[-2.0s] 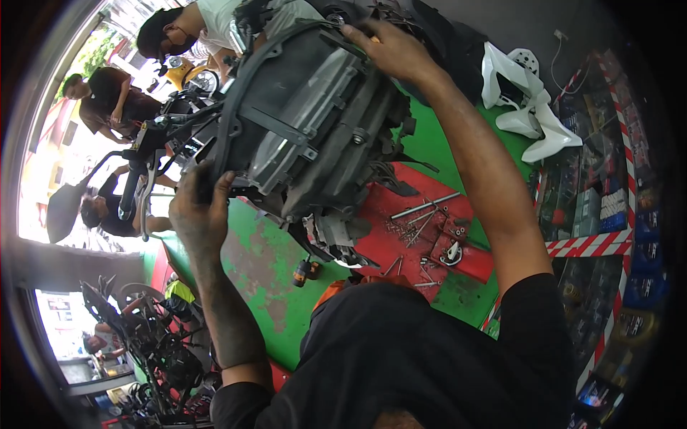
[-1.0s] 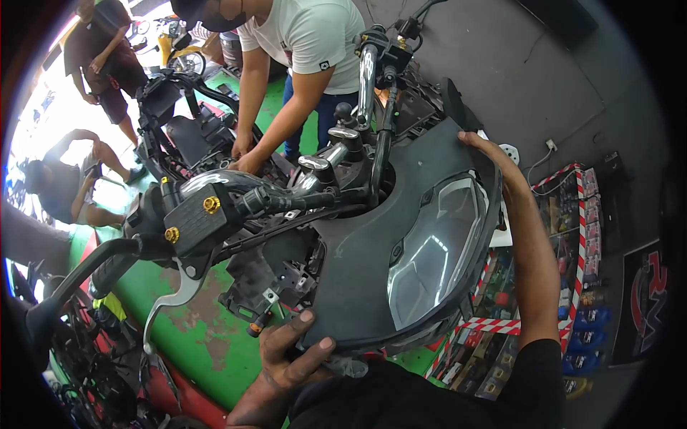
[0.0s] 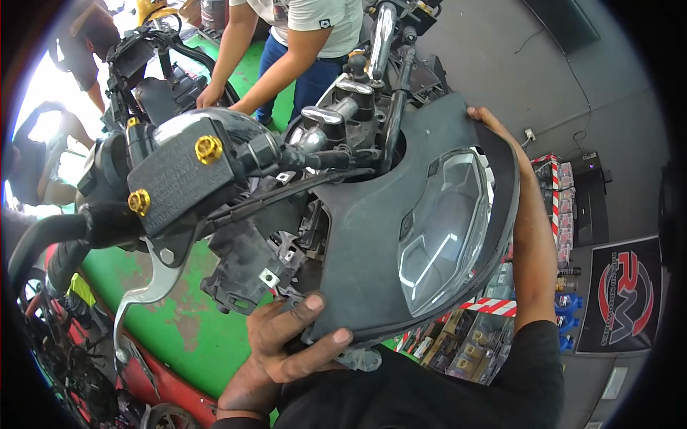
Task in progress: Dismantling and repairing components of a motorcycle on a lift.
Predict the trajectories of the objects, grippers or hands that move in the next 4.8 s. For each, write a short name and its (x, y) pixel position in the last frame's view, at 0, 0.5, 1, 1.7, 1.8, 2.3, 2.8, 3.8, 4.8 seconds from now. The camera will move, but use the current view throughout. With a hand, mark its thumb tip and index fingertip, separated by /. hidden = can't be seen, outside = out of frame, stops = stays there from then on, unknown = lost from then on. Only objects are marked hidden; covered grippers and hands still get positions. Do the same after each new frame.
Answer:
dark gray instrument cluster panel: (413, 220) (379, 201) (340, 162) (303, 144) (306, 144) (296, 152) (281, 145) (283, 119) (268, 105)
black-handled screwdriver: (288, 316) (306, 355) (377, 318) (389, 324) (405, 328) (390, 325) (388, 331) (384, 342) (351, 356)
left hand: (355, 353)/(351, 338) (334, 346)/(298, 364) (401, 286)/(348, 270) (382, 277)/(321, 265) (385, 279)/(337, 273) (361, 284)/(309, 266) (360, 294)/(323, 269) (376, 278)/(321, 252) (318, 299)/(289, 278)
right hand: (470, 110)/(462, 122) (497, 138)/(471, 138) (461, 184)/(455, 131) (448, 172)/(443, 126) (457, 178)/(442, 128) (463, 184)/(446, 129) (456, 187)/(431, 145) (454, 156)/(437, 121) (497, 181)/(484, 157)

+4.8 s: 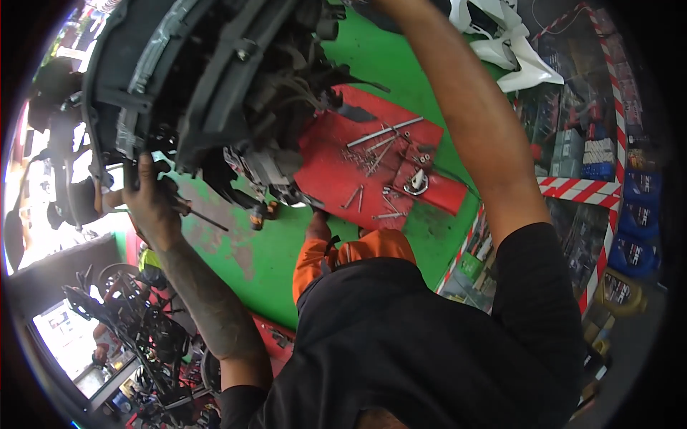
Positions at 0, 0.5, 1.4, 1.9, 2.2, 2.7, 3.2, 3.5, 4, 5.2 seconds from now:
dark gray instrument cluster panel: (140, 59) (156, 40) stops
black-handled screwdriver: (189, 210) (262, 279) (343, 206) (331, 189) (336, 193) stops
left hand: (141, 155)/(147, 151) (249, 244)/(255, 242) (337, 205)/(331, 199) (312, 192)/(314, 194) (327, 203)/(324, 205) (353, 309)/(344, 309) (379, 283)/(374, 281) (379, 286)/(376, 285) (436, 263)/(430, 264) (446, 151)/(440, 160)
right hand: outside (427, 216)/(409, 207) (408, 197)/(408, 197) (419, 199)/(419, 198) (422, 200)/(422, 198) (444, 233)/(445, 228) (488, 205)/(490, 197) (489, 171)/(490, 161) (483, 106)/(480, 99) outside

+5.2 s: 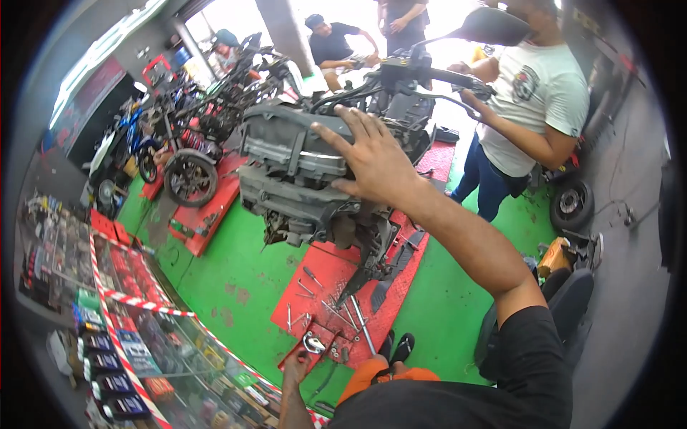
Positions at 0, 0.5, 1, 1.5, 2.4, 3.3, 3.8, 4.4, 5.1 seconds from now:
dark gray instrument cluster panel: (298, 137) (284, 135) (292, 129) (300, 133) (294, 135) (296, 136) (293, 140) (306, 136) (312, 138)
left hand: (311, 356)/(306, 351) (300, 195)/(283, 181) (316, 173)/(295, 168) (316, 176)/(297, 169) (317, 175)/(290, 169) (323, 180)/(305, 179) (320, 184)/(302, 184) (296, 176)/(292, 140) (295, 166)/(290, 143)
right hand: (339, 179)/(318, 122) (333, 176)/(301, 122) (336, 168)/(298, 119) (336, 167)/(302, 117) (331, 168)/(297, 119) (343, 168)/(306, 121) (338, 165)/(298, 121) (339, 177)/(332, 169) (321, 214)/(325, 177)

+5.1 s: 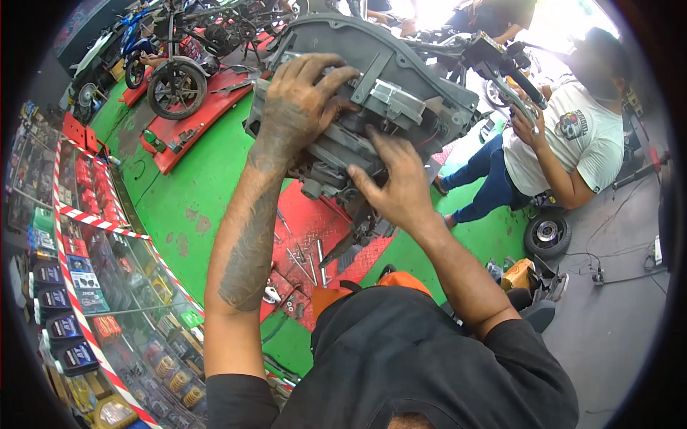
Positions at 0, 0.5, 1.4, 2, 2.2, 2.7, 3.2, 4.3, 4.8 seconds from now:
dark gray instrument cluster panel: (370, 77) (377, 78) (372, 72) (381, 73) (384, 73) (382, 75) (387, 71) (385, 80) (407, 76)
left hand: (345, 101)/(354, 72) (348, 89)/(355, 62) (362, 87)/(361, 60) (365, 85)/(364, 60) (366, 83)/(366, 59) (362, 81)/(365, 63) (363, 80)/(367, 51) (371, 80)/(373, 59) (343, 68)/(335, 52)
right hand: (356, 170)/(375, 128) (355, 159)/(373, 134) (363, 172)/(376, 123) (372, 152)/(379, 125) (378, 156)/(384, 125) (360, 152)/(376, 115) (354, 151)/(363, 121) (354, 160)/(376, 126) (352, 163)/(366, 128)

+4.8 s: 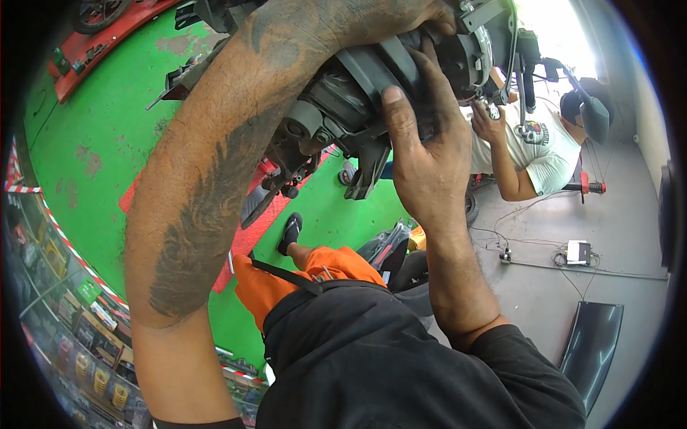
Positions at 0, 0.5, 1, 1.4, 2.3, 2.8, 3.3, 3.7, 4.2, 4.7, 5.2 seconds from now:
dark gray instrument cluster panel: (481, 21) (473, 9) (471, 11) outside outside outside outside outside outside outside outside
left hand: outside (188, 168)/(185, 143) outside outside outside outside outside outside unknown
right hand: (370, 94)/(397, 51) (376, 101)/(397, 59) (366, 109)/(382, 60) (368, 101)/(390, 55) (360, 108)/(371, 63) (352, 101)/(379, 52) (358, 94)/(377, 49) (339, 98)/(393, 48) (360, 21)/(389, 25) (382, 16)/(410, 36) (376, 25)/(405, 64)

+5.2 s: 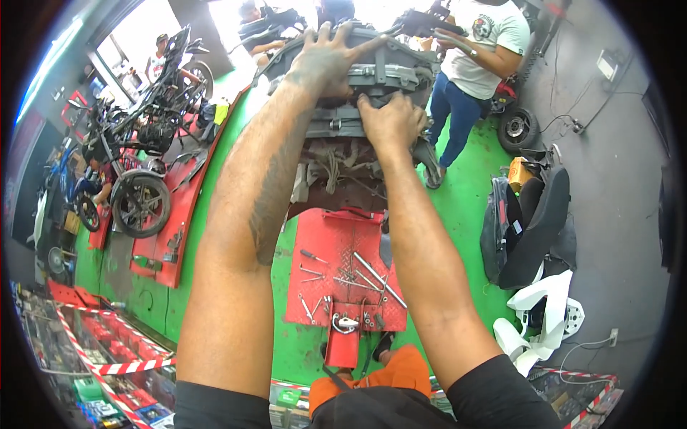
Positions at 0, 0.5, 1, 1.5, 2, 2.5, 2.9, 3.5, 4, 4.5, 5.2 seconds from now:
dark gray instrument cluster panel: (354, 64) (349, 62) (334, 66) (339, 63) (337, 64) (352, 62) (346, 63) (349, 64) (350, 64) (343, 59) (338, 64)
left hand: (349, 85)/(385, 38) (341, 91)/(378, 41) (366, 89)/(394, 40) (360, 93)/(388, 44) (350, 91)/(377, 44) (352, 89)/(377, 42) (355, 88)/(377, 42) (354, 89)/(377, 42) (351, 93)/(378, 45) (352, 93)/(378, 46) (358, 91)/(380, 47)
right hand: (364, 100)/(392, 100) (360, 104)/(379, 103) (380, 104)/(398, 108) (378, 104)/(399, 106) (374, 104)/(388, 104) (378, 103)/(388, 102) (376, 100)/(392, 100) (368, 103)/(388, 102) (366, 104)/(394, 106) (381, 105)/(398, 108) (379, 109)/(395, 108)

